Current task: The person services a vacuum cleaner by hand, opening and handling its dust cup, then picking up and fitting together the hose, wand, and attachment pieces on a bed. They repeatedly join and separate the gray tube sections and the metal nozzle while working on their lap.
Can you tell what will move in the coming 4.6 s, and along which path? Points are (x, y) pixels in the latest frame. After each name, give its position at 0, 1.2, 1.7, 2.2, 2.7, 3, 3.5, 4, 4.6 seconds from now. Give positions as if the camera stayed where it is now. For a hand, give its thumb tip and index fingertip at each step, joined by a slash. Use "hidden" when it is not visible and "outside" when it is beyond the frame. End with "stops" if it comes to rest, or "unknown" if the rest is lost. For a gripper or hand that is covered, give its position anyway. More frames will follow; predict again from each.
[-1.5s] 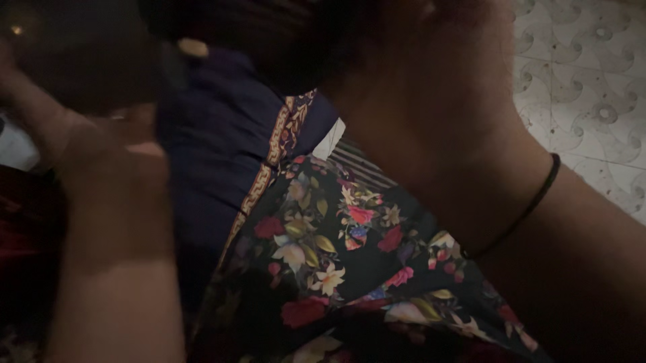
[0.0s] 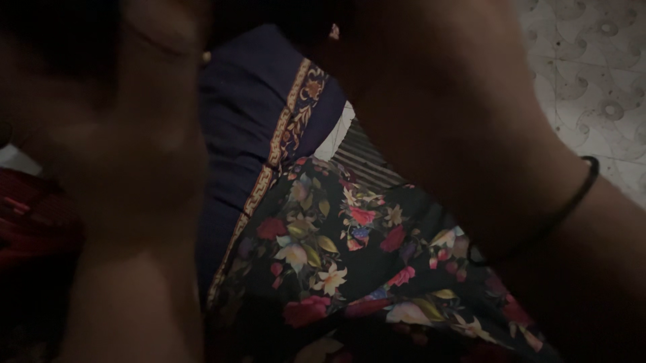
black pleated vacuum filter: (262, 15) (130, 38) (148, 49) (183, 47) (208, 31) (259, 38) (297, 7) (273, 28) (314, 53)
left hand: (111, 68)/(34, 16) (73, 40)/(151, 8) (120, 40)/(170, 26) (136, 30)/(184, 16) (119, 18)/outside (181, 37)/(254, 16) (210, 10)/outside outside outside/(244, 15)
right hand: outside/(297, 10) (302, 49)/(270, 19) (286, 38)/(261, 15) (310, 6)/(288, 12) outside/(314, 14) (340, 44)/(325, 49) outside/(295, 8) outside/(246, 31) outside/(262, 56)

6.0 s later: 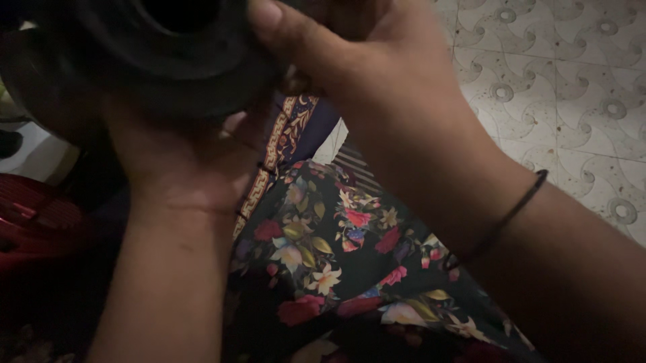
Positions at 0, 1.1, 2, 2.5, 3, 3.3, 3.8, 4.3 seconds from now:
smoky gray dust cup: (48, 91) (48, 91) (48, 91) (48, 91) (48, 91) (48, 91) (48, 91) (169, 74)
black pleated vacuum filter: (172, 50) (246, 21) (231, 58) (256, 86) (328, 84) (336, 83) (351, 63) (323, 46)
left hand: (111, 55)/(185, 28) (248, 101)/outside (113, 46)/(225, 19) (229, 120)/(243, 34) (346, 118)/(269, 30) (351, 95)/(303, 46) (165, 86)/(43, 50) (57, 71)/(133, 28)
right hand: (272, 19)/(267, 16) outside (300, 49)/(304, 21) (344, 42)/(319, 3) (371, 4)/(309, 49) (387, 0)/(328, 32) outside/(326, 39) (309, 136)/(345, 15)

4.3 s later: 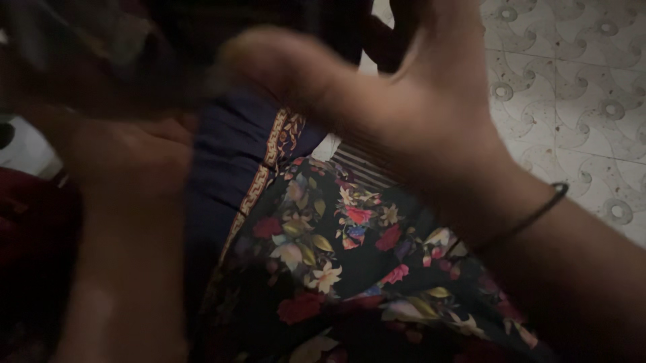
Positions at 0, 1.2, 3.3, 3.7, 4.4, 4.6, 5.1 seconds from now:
smoky gray dust cup: (101, 55) (195, 116) (258, 122) (216, 125) (160, 84) (162, 109) (205, 122)
black pleated vacuum filter: (278, 25) (236, 107) (304, 121) (243, 105) (246, 76) (218, 83) (240, 112)
left hand: outside/(87, 10) (99, 103)/(188, 59) (143, 107)/(226, 57) (117, 102)/(217, 62) (142, 130)/(200, 128) (150, 128)/(226, 117) (140, 92)/(226, 63)
right hand: (261, 128)/outside (250, 165)/(246, 86) (301, 169)/(289, 101) (329, 132)/(307, 83) (209, 144)/(264, 68) (218, 141)/(246, 59) (226, 167)/(270, 91)

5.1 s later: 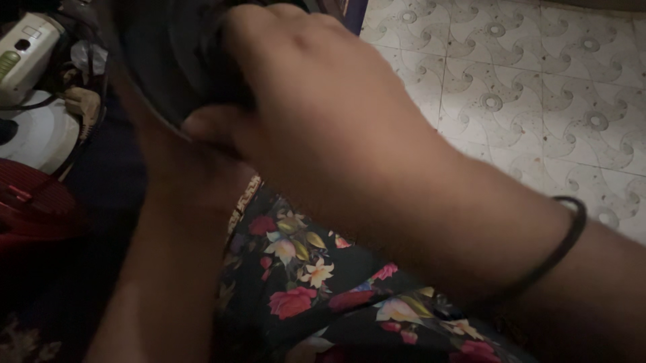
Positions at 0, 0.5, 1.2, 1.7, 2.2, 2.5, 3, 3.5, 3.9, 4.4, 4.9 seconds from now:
smoky gray dust cup: (161, 66) (153, 72) (155, 68) (195, 79) (231, 40) (244, 48) (217, 34) (266, 56) (231, 75) (188, 33) (153, 59)
black pleated vacuum filter: (197, 61) (187, 68) (197, 64) (223, 78) (244, 21) (253, 24) hidden hidden hidden (178, 27) (171, 40)
left hand: (118, 55)/(202, 35) (137, 65)/(202, 60) (145, 61)/(207, 36) (229, 81)/(257, 64) (184, 37)/(234, 16) (241, 93)/outside (243, 102)/outside (102, 51)/outside (17, 27)/outside (130, 36)/(255, 19) (79, 83)/(140, 35)
right hand: (184, 114)/(225, 43) (210, 131)/(241, 68) (207, 112)/(229, 82) (255, 107)/(257, 12) (293, 43)/(264, 28) (292, 51)/outside (333, 71)/(311, 39) (410, 3)/(333, 23) (371, 23)/(324, 15) outside/(296, 46) (284, 26)/(272, 32)

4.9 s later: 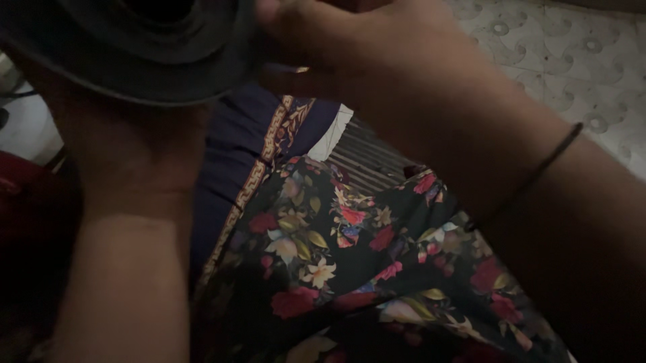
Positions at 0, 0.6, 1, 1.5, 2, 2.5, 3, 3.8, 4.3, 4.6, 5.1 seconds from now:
smoky gray dust cup: (131, 45) (133, 89) (146, 99) (165, 105) (196, 115) (198, 120) (237, 69) (231, 54) (207, 104) (213, 81) (226, 89)
black pleated vacuum filter: (151, 25) (157, 89) (169, 93) (188, 102) (205, 98) (209, 116) (245, 99) hidden hidden hidden hidden
red handheld vacuum body: (25, 197) (25, 197) (25, 197) (25, 197) (25, 197) (25, 197) (25, 197) (25, 197) (25, 197) (80, 201) (92, 175)
left hand: (50, 69)/(121, 19) (105, 102)/(167, 68) (146, 86)/(190, 67) (181, 90)/(219, 74) (185, 94)/(221, 79) (192, 100)/(229, 86) (121, 55)/(204, 43) (43, 109)/(16, 70) (101, 206)/(30, 206) (100, 202)/(111, 236) (107, 128)/(79, 100)
right hand: (276, 13)/(263, 20) (219, 122)/(189, 23) (215, 136)/(189, 45) (234, 85)/(245, 38) (248, 75)/(237, 51) (259, 68)/(261, 86) (321, 26)/(260, 59) (280, 37)/(236, 31) (231, 96)/(260, 92) (244, 72)/(246, 60) (238, 92)/(258, 74)

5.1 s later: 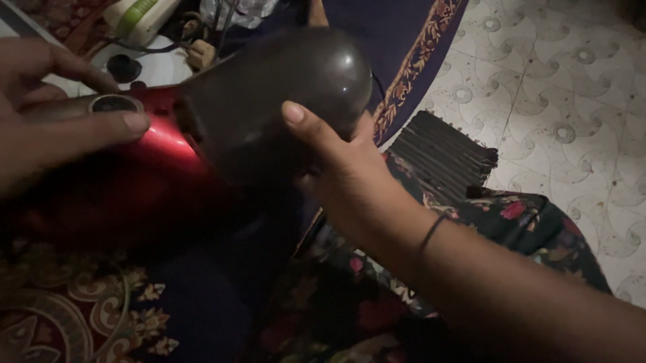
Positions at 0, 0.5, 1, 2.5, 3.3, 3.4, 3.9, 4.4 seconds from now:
smoky gray dust cup: (275, 101) (260, 120) (284, 114) (262, 108) (351, 64) (364, 73) (379, 75) (388, 93)
red handheld vacuum body: (111, 166) (120, 158) (110, 165) (35, 149) (156, 164) (175, 148) (176, 190) (208, 218)
left hand: (131, 122)/(107, 84) (126, 73)/(150, 65) (121, 60)/(144, 71) (20, 37)/(69, 48) (204, 54)/outside (238, 45)/(205, 5) (261, 91)/(218, 166) (254, 129)/(241, 184)
right hand: (292, 114)/(314, 83) (294, 127)/(296, 122) (338, 80)/(328, 100) (308, 116)/(369, 64) (421, 26)/(390, 11) (424, 38)/(398, 26) (455, 19)/(382, 54) (458, 69)/(421, 57)

